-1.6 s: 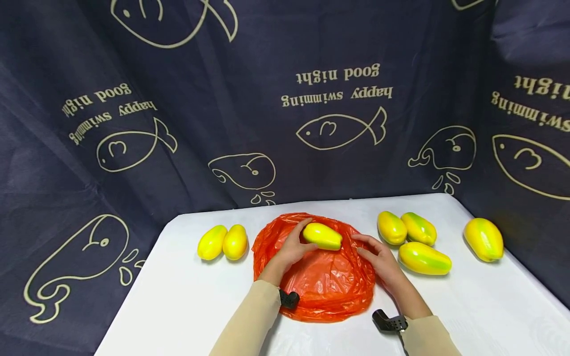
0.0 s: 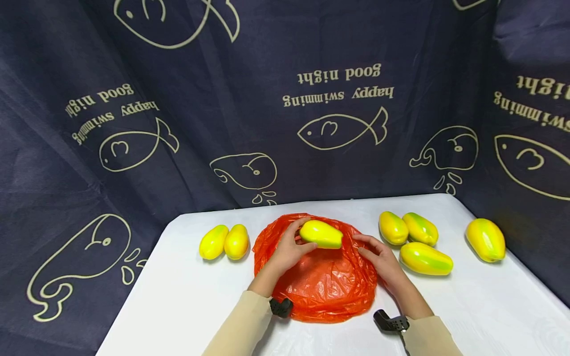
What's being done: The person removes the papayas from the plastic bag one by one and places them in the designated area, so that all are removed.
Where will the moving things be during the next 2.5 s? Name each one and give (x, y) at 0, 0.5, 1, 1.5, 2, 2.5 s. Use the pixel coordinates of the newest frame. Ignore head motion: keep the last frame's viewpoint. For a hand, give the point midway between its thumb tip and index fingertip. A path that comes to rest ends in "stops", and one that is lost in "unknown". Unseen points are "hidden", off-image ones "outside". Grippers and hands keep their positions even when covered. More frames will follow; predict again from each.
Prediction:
yellow-green papaya: (322, 234) (301, 235) (281, 238) (261, 246) (248, 256) (236, 265)
left hand: (315, 231) (294, 233) (273, 238) (252, 247) (239, 257) (229, 265)

